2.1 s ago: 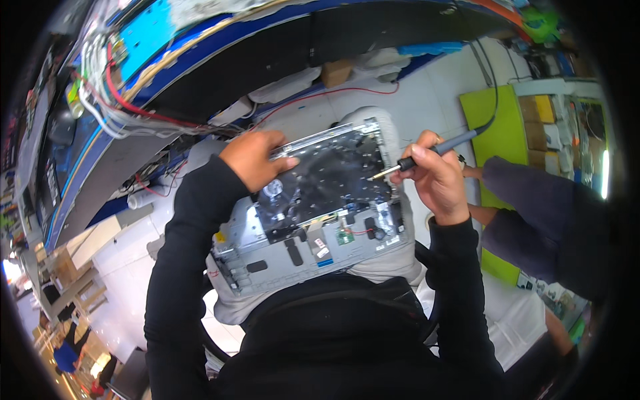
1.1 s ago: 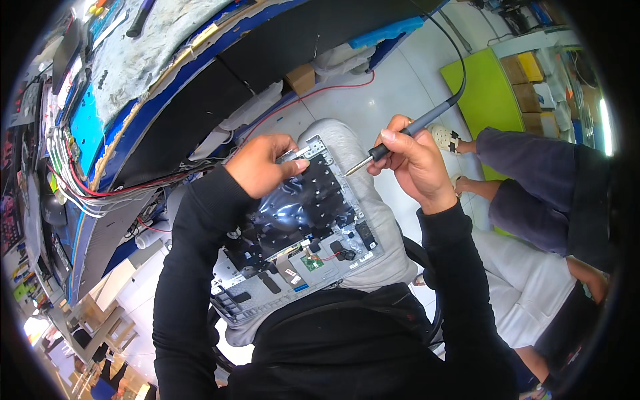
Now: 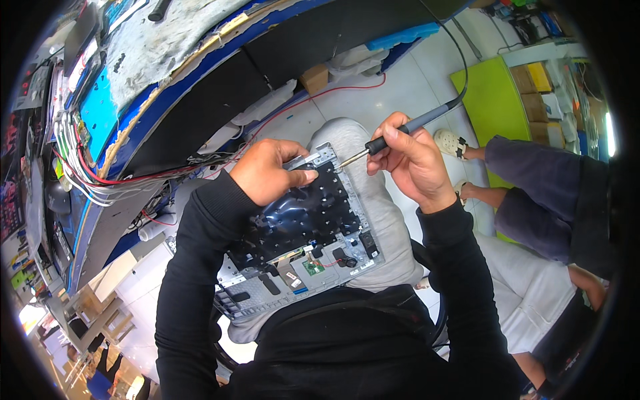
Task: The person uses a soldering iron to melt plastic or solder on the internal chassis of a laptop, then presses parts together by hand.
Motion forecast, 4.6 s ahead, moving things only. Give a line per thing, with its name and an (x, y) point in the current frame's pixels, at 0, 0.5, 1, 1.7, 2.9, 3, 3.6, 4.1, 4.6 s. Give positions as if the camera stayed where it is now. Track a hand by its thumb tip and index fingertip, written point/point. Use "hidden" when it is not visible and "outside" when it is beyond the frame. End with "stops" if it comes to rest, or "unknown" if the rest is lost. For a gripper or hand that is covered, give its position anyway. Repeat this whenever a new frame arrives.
gray laptop top case with black keyboard backing: (295, 234) (279, 224) (270, 209) (278, 191) (274, 198) stops
gray-handled soldering iron: (395, 134) (382, 137) (344, 146) (348, 138) (334, 155) stops
left hand: (310, 178)/(307, 171) (293, 158)/(291, 152) (283, 146)/(279, 138) (298, 135)/(297, 133) (296, 138)/(293, 137) (296, 139)/(293, 137) unknown
right hand: (391, 127)/(383, 135) (358, 132)/(367, 133) (323, 133)/(333, 138) (325, 128)/(336, 133) (309, 143)/(320, 147) stops

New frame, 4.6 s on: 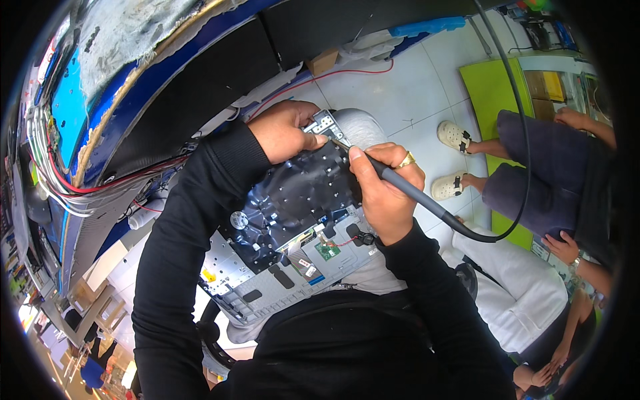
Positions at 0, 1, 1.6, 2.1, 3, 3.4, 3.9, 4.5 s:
gray laptop top case with black keyboard backing: (296, 217) (296, 217) (299, 217) (310, 218) (324, 222) (329, 220) (324, 222) (324, 222)
gray-handled soldering iron: (384, 173) (411, 160) (424, 159) (443, 164) (455, 168) (450, 173) (442, 175) (442, 173)
left hand: (323, 144)/(322, 138) (327, 142)/(319, 136) (329, 145)/(322, 136) (337, 143)/(330, 123) (365, 180)/(345, 106) stops
right hand: (353, 153)/(364, 160) (383, 148)/(396, 152) (397, 150)/(407, 151) (419, 162)/(424, 162) (431, 168)/(437, 167) (423, 173)/(431, 171) (415, 179)/(422, 174) (416, 175)/(422, 174)

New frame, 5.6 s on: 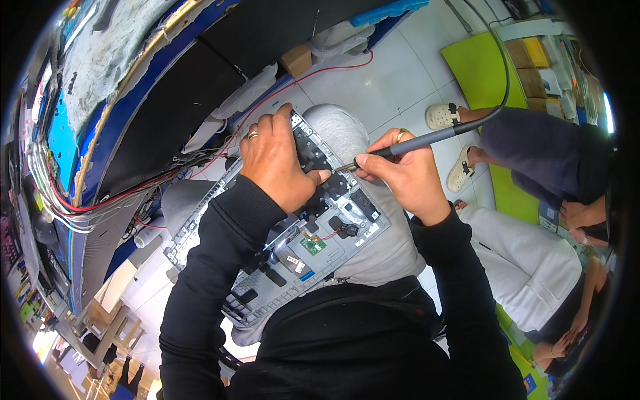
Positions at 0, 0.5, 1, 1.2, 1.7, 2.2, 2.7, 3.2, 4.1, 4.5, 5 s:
gray laptop top case with black keyboard backing: (277, 218) (279, 219) (277, 220) (277, 220) (278, 220) (279, 219) (280, 216) (287, 207) (291, 209) stops
gray-handled soldering iron: (392, 151) (396, 151) (395, 152) (395, 153) (395, 153) (402, 151) (408, 147) (413, 143) (426, 148) stops

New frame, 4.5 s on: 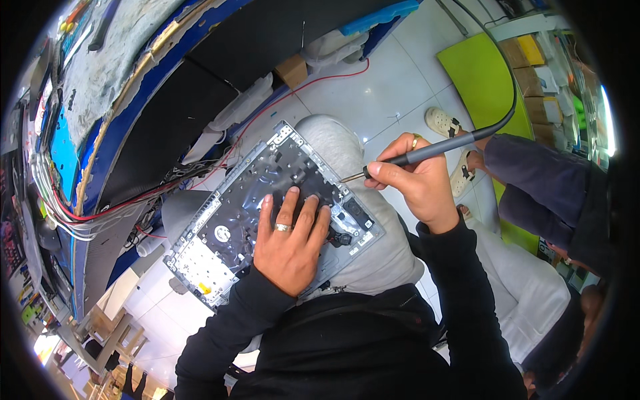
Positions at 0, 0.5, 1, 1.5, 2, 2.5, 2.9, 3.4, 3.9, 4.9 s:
gray laptop top case with black keyboard backing: (273, 224) (273, 224) (275, 224) (273, 224) (275, 222) (273, 222) (273, 223) (273, 224) (272, 223) (232, 228)
gray-handled soldering iron: (403, 160) (402, 161) (399, 164) (397, 167) (392, 168) (389, 168) (386, 164) (386, 162) (400, 159) (397, 158)
left hand: (315, 235)/(324, 209) (314, 232)/(325, 206) (311, 232)/(327, 209) (320, 226)/(329, 200) (327, 227)/(334, 197) (325, 231)/(333, 200) (324, 230)/(333, 200) (324, 232)/(333, 200) (327, 231)/(333, 199) (322, 246)/(310, 208)

